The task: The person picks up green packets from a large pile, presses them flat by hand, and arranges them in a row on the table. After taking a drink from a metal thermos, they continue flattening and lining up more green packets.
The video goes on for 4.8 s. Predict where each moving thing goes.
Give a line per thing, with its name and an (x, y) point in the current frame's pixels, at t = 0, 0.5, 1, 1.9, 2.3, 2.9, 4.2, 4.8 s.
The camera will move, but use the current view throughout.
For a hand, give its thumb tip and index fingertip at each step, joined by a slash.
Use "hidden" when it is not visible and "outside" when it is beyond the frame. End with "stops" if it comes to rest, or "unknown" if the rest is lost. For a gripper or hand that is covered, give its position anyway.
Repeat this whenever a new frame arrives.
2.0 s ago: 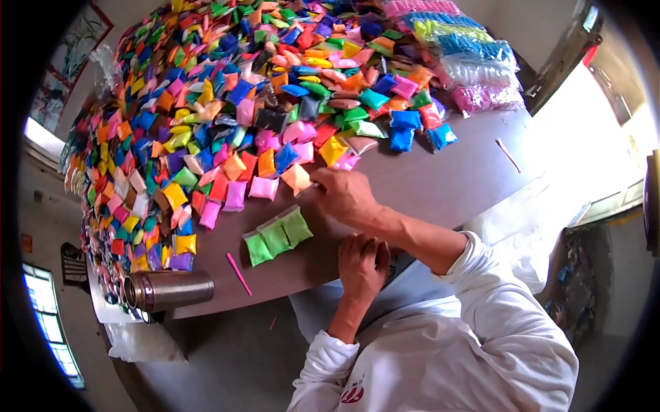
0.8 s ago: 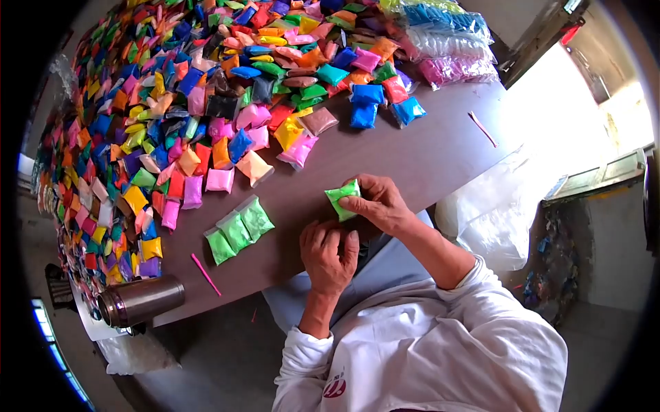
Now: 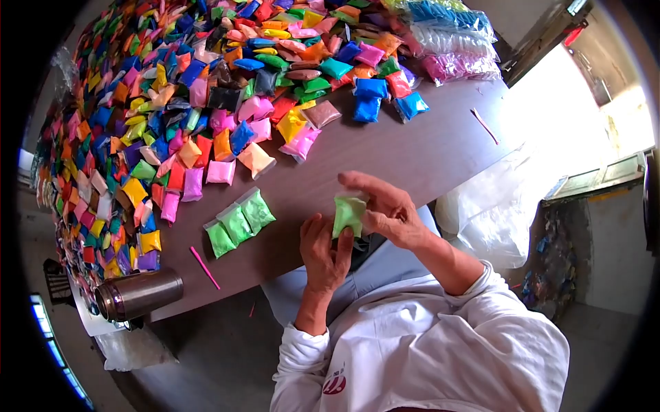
light green packet: (349, 215) (348, 216) (346, 215) (347, 220) (337, 221) (334, 227) (345, 224) (346, 226)
left hand: (349, 228)/(343, 224) (354, 231)/(344, 225) (349, 232)/(343, 224) (343, 232)/(343, 224) (337, 233)/(337, 225) (329, 230)/(331, 225) (337, 227)/(338, 230) (338, 228)/(338, 231)
right hand: (365, 217)/(347, 194) (347, 211)/(343, 211) (344, 214)/(339, 216) (347, 214)/(338, 217) (344, 207)/(333, 215) (358, 214)/(348, 217) (370, 207)/(363, 217) (370, 210)/(365, 220)

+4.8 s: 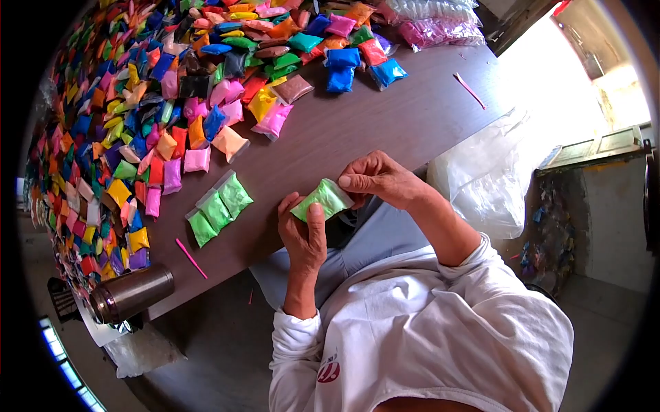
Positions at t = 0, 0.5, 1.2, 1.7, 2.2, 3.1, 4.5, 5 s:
left hand: (314, 203)/(316, 207) (317, 204)/(315, 205) (322, 203)/(318, 205) (324, 204)/(318, 205) (326, 203)/(319, 205) (331, 200)/(322, 205) (329, 198)/(321, 212) (313, 201)/(315, 208)
right hand: (344, 182)/(342, 193) (346, 183)/(341, 193) (347, 187)/(340, 189) (347, 187)/(334, 183) (352, 191)/(338, 186) (346, 180)/(334, 175) (456, 142)/(451, 129) (349, 187)/(342, 195)

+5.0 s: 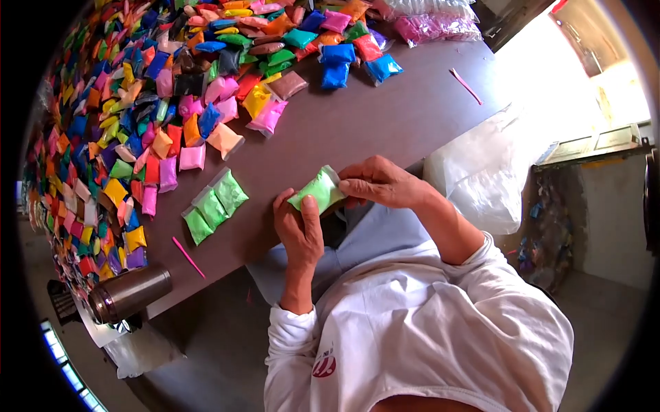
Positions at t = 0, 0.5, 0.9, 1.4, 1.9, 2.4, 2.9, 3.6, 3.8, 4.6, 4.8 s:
light green packet: (318, 192) (297, 198) (302, 195) (306, 194) (306, 194) (304, 193) (308, 193) (310, 192) (310, 192) stops
left hand: (307, 197)/(310, 204) (307, 204)/(300, 194) (305, 200)/(308, 197) (312, 200)/(298, 190) (316, 200)/(301, 193) (315, 198)/(298, 190) (317, 198)/(307, 194) (322, 193)/(314, 193) stops
right hand: (343, 183)/(337, 191) (322, 189)/(320, 200) (338, 168)/(323, 192) (331, 176)/(321, 188) (333, 182)/(327, 188) (324, 181)/(326, 188) (325, 175)/(326, 190) (320, 170)/(312, 162) (321, 170)/(315, 163) (414, 99)/(412, 96) (372, 146)/(369, 137)

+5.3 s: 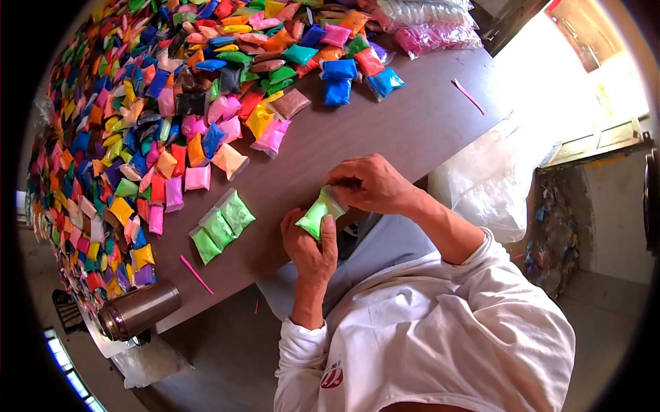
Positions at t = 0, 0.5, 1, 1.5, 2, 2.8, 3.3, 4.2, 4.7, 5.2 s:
right hand: (341, 190)/(332, 183) (341, 194)/(332, 190) (337, 188)/(330, 192) (334, 186)/(330, 192) (336, 188)/(331, 190) (333, 190)/(325, 183) (367, 140)/(361, 140) (338, 188)/(331, 183) (336, 183)/(327, 186) (337, 189)/(329, 190)

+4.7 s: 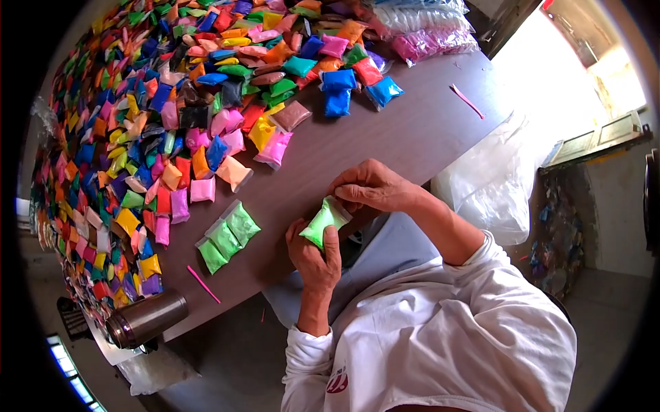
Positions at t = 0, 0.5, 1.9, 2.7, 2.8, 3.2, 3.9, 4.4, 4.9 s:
light green packet: (325, 220) (324, 221) (324, 221) (324, 220) (326, 218) (325, 220) (302, 186) (257, 208) (259, 209)
left hand: (332, 226)/(323, 224) (332, 226)/(324, 225) (334, 228)/(320, 222) (336, 222)/(325, 226) (334, 223)/(324, 226) (332, 227)/(323, 228) (332, 224)/(328, 232) (332, 229)/(324, 237) (337, 234)/(329, 241)
right hand: (338, 194)/(330, 196) (338, 199)/(331, 200) (341, 201)/(332, 200) (333, 196)/(328, 192) (339, 186)/(334, 181) (416, 125)/(411, 130) (306, 181)/(308, 176) (253, 202)/(246, 183) (264, 212)/(258, 197)

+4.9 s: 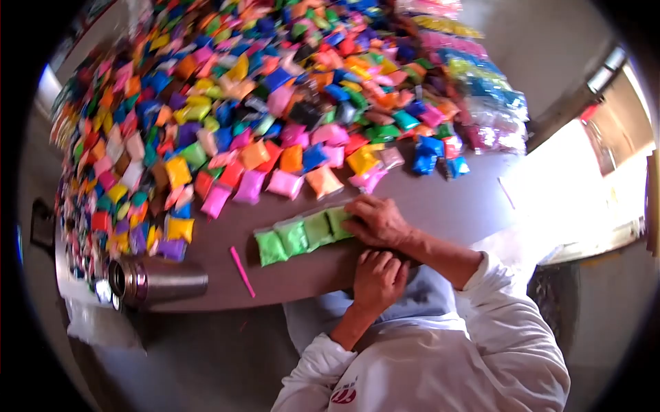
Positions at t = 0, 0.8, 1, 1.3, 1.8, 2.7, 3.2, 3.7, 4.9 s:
light green packet: (360, 118) (360, 118) (360, 118) (368, 131) (384, 157) (364, 258) (358, 259) (357, 266) (380, 218)
left hand: (407, 264)/(397, 268) (373, 265)/(366, 263) (349, 263)/(345, 269) (351, 257)/(346, 267) (357, 259)/(353, 269) (367, 266)/(356, 265) (361, 264)/(354, 267) (351, 268)/(353, 268) (362, 261)/(356, 268)
right hand: (348, 226)/(349, 212) (365, 204)/(363, 193) (364, 162)/(363, 156) (362, 120)/(362, 109) (401, 145)/(388, 148) (375, 268)/(364, 258) (374, 268)/(369, 250) (363, 273)/(359, 248) (386, 218)/(389, 220)

